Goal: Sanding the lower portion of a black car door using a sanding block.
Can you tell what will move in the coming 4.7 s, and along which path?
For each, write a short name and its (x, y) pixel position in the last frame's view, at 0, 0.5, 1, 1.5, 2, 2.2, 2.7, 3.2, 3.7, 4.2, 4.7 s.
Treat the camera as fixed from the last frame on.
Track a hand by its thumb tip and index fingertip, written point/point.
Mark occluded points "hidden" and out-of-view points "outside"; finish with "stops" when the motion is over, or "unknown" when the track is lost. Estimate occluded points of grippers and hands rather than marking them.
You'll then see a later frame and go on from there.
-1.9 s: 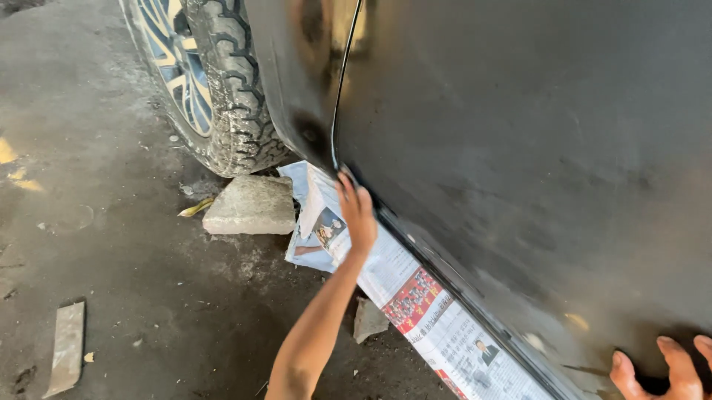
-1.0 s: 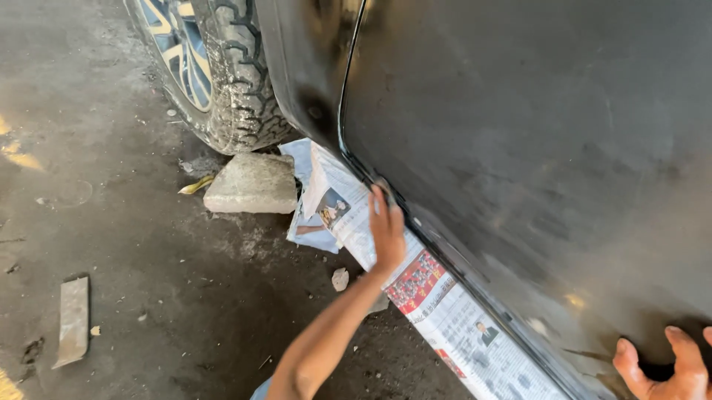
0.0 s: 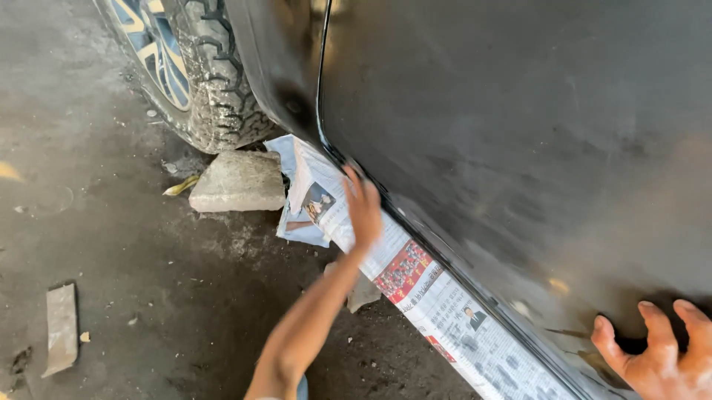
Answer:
gray folded sandpaper pad: (356, 170) (359, 172) (377, 190) (347, 158) (338, 175) (361, 183) (396, 228) (322, 190) (343, 170) (377, 195) (341, 156)
left hand: (379, 190)/(357, 170) (380, 192)/(355, 171) (381, 195)/(357, 175) (374, 183)/(349, 165) (331, 176)/(314, 147) (357, 179)/(333, 146) (382, 230)/(378, 216) (330, 193)/(318, 184) (366, 175)/(371, 181) (380, 187)/(374, 181) (364, 163)/(344, 154)
right hand: (609, 317)/(650, 311) (610, 310)/(650, 305) (615, 310)/(652, 307) (616, 313)/(656, 310) (615, 309)/(657, 307) (612, 309)/(651, 305) (615, 309)/(657, 304) (610, 309)/(651, 303) (622, 319)/(665, 318) (620, 312)/(662, 307) (614, 308)/(655, 302)

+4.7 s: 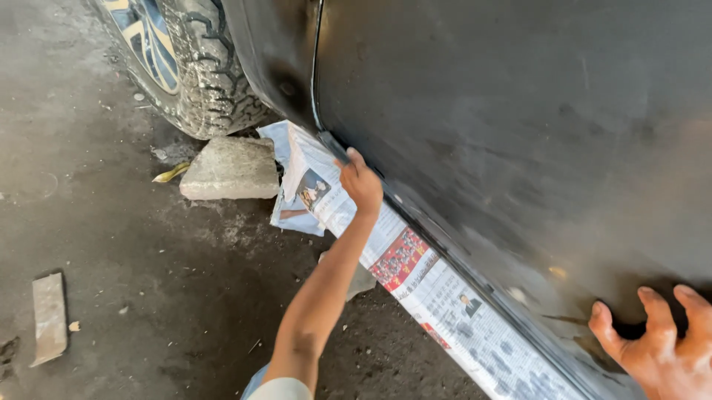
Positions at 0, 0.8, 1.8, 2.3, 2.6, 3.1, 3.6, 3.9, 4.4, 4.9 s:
gray folded sandpaper pad: (335, 148) (334, 163) (332, 169) (354, 175) (352, 180) (356, 155) (344, 157) (356, 172) (344, 155) (348, 162)
left hand: (358, 156)/(338, 147) (358, 167)/(358, 164) (353, 178)/(356, 174) (362, 170)/(357, 160) (357, 178)/(349, 174) (375, 170)/(354, 153) (357, 154)/(347, 151) (361, 166)/(359, 167) (363, 158)/(357, 157) (360, 160)/(340, 149)

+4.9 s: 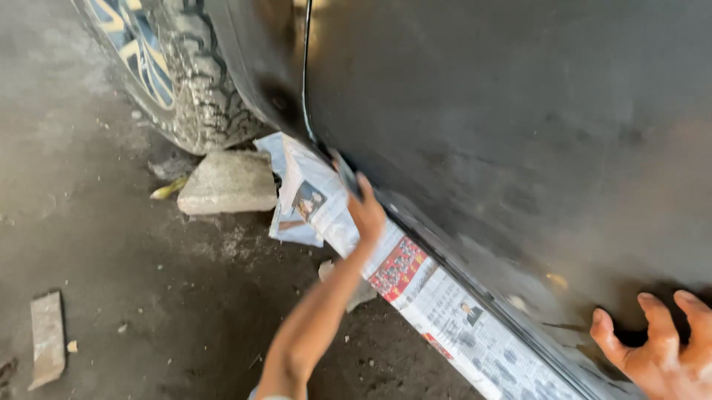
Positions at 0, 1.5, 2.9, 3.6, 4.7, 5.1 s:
gray folded sandpaper pad: (346, 174) (346, 186) (352, 196) (345, 184) (344, 185) (363, 197)
left hand: (357, 172)/(337, 162) (363, 187)/(351, 187) (369, 195)/(361, 188) (370, 184)/(360, 180) (378, 191)/(355, 180) (388, 199)/(363, 184)

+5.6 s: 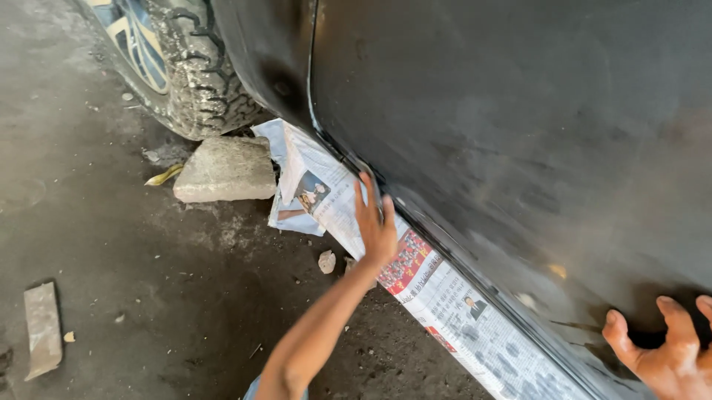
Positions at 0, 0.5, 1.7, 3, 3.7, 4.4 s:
gray folded sandpaper pad: (373, 187) (332, 150) (328, 227) (350, 177) (339, 164) (346, 169)
left hand: (387, 194)/(359, 172) (349, 157)/(339, 159) (345, 241)/(336, 231) (368, 193)/(363, 189) (368, 167)/(342, 150) (369, 176)/(354, 174)

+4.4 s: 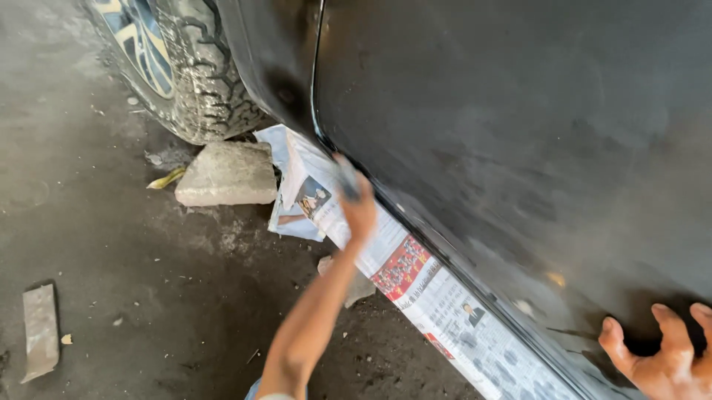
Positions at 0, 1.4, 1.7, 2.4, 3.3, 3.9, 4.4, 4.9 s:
gray folded sandpaper pad: (348, 178) (382, 207) (354, 199) (351, 202) (338, 183) (329, 170) (361, 202) (327, 167)
left hand: (371, 185)/(356, 182) (384, 219)/(384, 207) (360, 209)/(359, 228) (366, 184)/(348, 185) (361, 181)/(353, 194) (357, 170)/(354, 189) (370, 192)/(348, 187) (355, 174)/(339, 178)

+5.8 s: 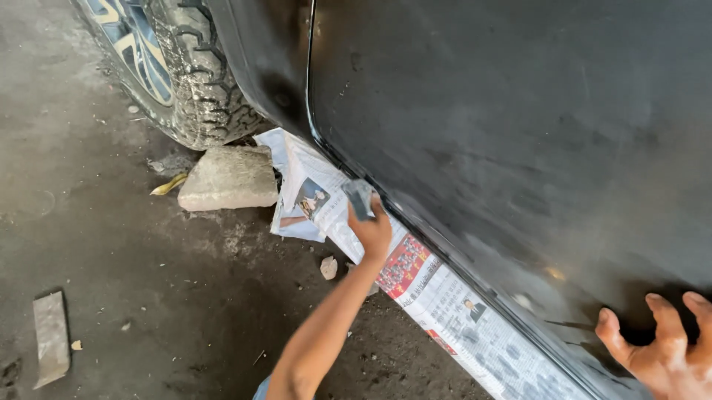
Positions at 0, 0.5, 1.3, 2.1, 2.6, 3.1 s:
gray folded sandpaper pad: (359, 198) (311, 161) (312, 165) (372, 211) (346, 186) (313, 161)
left hand: (367, 190)/(353, 183) (337, 160)/(336, 178) (334, 166)/(330, 169) (374, 237)/(366, 186) (363, 177)/(346, 173) (343, 165)/(342, 181)

